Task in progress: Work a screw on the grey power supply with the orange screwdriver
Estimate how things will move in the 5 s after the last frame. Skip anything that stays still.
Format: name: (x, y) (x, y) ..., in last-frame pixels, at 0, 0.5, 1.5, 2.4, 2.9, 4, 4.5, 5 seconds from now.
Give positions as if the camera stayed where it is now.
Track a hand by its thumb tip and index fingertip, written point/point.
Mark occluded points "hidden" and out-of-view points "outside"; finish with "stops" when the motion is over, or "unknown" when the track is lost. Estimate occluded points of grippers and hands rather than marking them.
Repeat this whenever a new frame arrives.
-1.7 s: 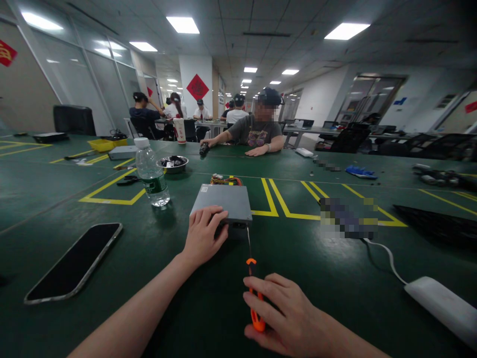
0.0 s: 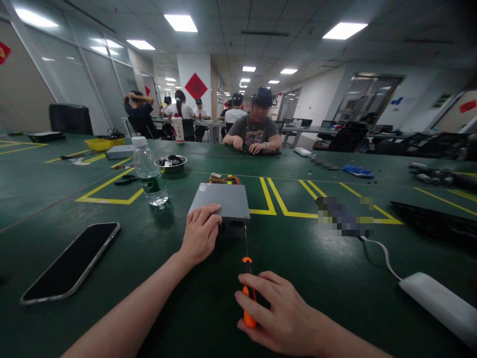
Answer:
orange and black screwdriver: (247, 276) (239, 277) (232, 276) stops
left hand: (214, 223)/(221, 225) (218, 224)/(221, 214) stops
right hand: (245, 322)/(239, 298) (244, 326)/(233, 304) (235, 332)/(230, 302) (231, 328)/(228, 308) (229, 327)/(227, 305) (226, 331)/(225, 305) (226, 332)/(227, 301) (226, 335)/(229, 304)

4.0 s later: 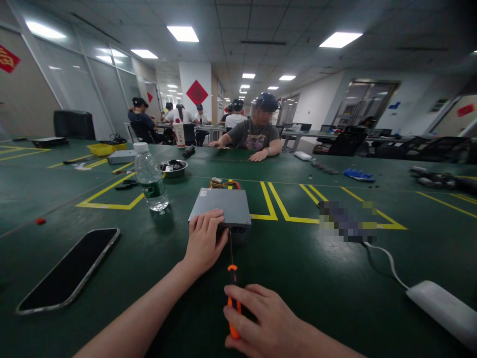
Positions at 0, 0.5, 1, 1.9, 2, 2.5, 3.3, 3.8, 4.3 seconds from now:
orange and black screwdriver: (233, 284) (234, 284) (234, 284) (235, 283) (233, 284) (251, 288) (253, 283) (248, 284) (248, 284)
right hand: (227, 344)/(226, 316) (227, 346)/(228, 312) (227, 349)/(231, 315) (229, 347)/(225, 305) (229, 342)/(222, 308) (251, 342)/(248, 310) (256, 342)/(247, 307) (245, 344)/(239, 312) (249, 344)/(240, 310)

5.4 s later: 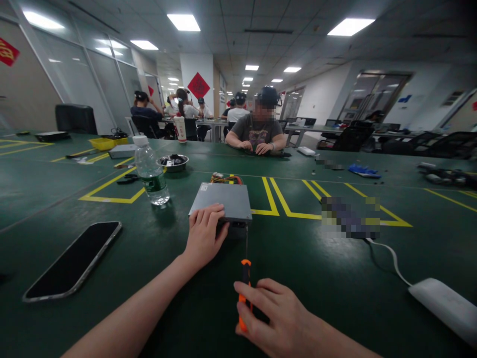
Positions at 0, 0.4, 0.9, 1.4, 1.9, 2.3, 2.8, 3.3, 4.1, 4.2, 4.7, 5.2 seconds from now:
orange and black screwdriver: (246, 278) (245, 279) (249, 278) (248, 279) (247, 278) (244, 278) (248, 279) (246, 280) (247, 280) (249, 280) (238, 278) (236, 277)
right hand: (244, 326)/(238, 313) (243, 330)/(236, 309) (247, 327)/(240, 308) (246, 332)/(240, 310) (243, 331)/(239, 306) (242, 327)/(235, 305) (241, 330)/(240, 304) (243, 333)/(241, 306) (241, 330)/(239, 303) (244, 329)/(244, 306) (237, 331)/(236, 306) (232, 333)/(225, 306)

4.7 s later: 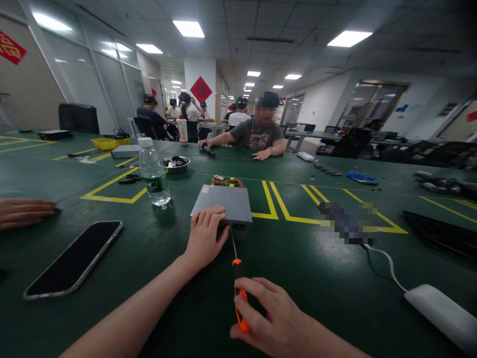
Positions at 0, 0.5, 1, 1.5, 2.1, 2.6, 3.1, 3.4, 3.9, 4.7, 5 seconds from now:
right hand: (237, 330)/(237, 306) (231, 333)/(225, 306) (232, 332)/(226, 305) (229, 334)/(222, 304) (229, 334)/(232, 311) (227, 333)/(229, 306) (231, 337)/(232, 304) (230, 332)/(229, 305) (230, 336)/(232, 305) (231, 332)/(230, 298) (229, 328)/(231, 297)

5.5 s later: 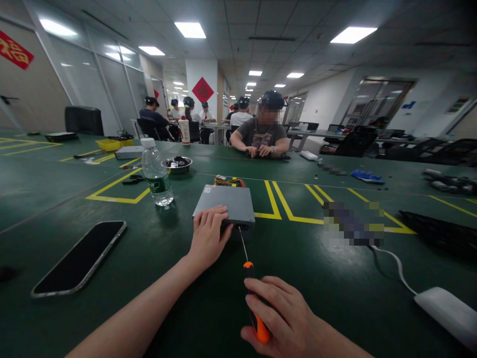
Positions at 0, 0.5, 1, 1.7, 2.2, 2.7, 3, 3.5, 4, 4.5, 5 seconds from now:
orange and black screwdriver: (252, 283) (269, 283) (268, 279) (267, 277) (258, 280) (254, 281) (257, 280) (256, 280) (251, 280) stops
left hand: (228, 225)/(228, 218) (225, 225)/(229, 218) (224, 227)/(229, 218) (226, 228)/(229, 218) (226, 227)/(229, 218) (227, 227)/(229, 217) (222, 227)/(228, 223) (222, 229)/(228, 233) (224, 224)/(228, 211) stops
right hand: (252, 328)/(249, 302) (269, 305)/(262, 302) (270, 297)/(263, 293) (267, 299)/(261, 293) (254, 338)/(253, 305) (254, 336)/(251, 302) (258, 339)/(253, 300) (255, 337)/(254, 302) (253, 334)/(247, 307) (252, 330)/(247, 298) (245, 334)/(242, 303)

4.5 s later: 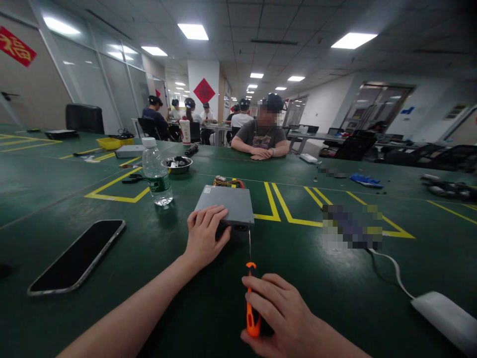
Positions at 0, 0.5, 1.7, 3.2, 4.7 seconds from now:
orange and black screwdriver: (251, 282) (249, 280) (241, 282) (238, 278) (241, 278)
right hand: (249, 330)/(245, 298) (242, 334)/(240, 303) (247, 332)/(242, 308) (238, 327)/(232, 306) (240, 339)/(237, 298)

